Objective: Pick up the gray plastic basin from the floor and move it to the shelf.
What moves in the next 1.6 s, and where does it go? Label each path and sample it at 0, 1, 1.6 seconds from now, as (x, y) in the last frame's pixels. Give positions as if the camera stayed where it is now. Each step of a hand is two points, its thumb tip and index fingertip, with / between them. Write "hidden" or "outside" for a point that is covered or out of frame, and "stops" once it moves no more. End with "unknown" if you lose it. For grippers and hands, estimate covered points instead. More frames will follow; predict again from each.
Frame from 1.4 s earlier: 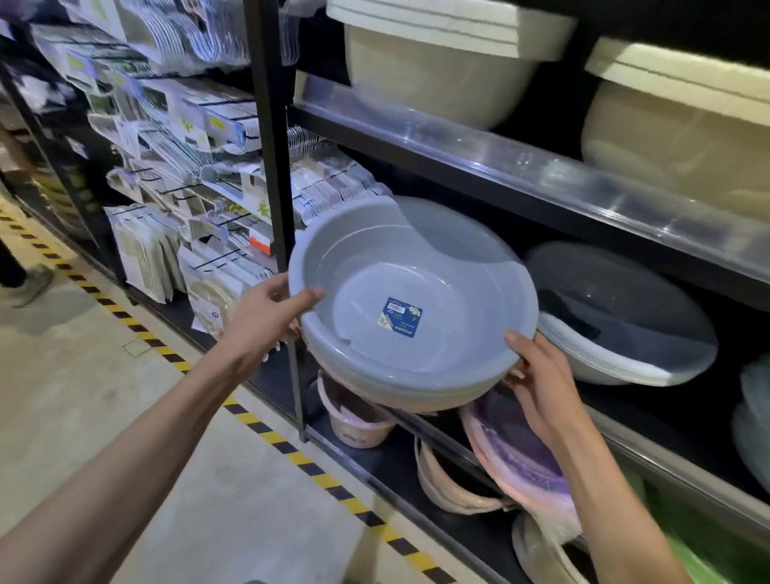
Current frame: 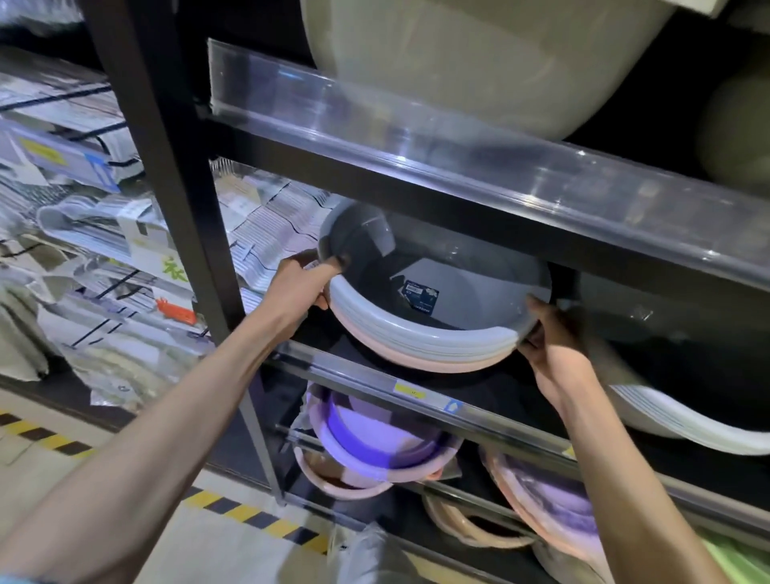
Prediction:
left hand: (344, 257)/(337, 274) (361, 308)/(336, 278) (349, 343)/(312, 302)
right hand: (524, 301)/(530, 304) (502, 334)/(507, 341) (515, 372)/(540, 359)

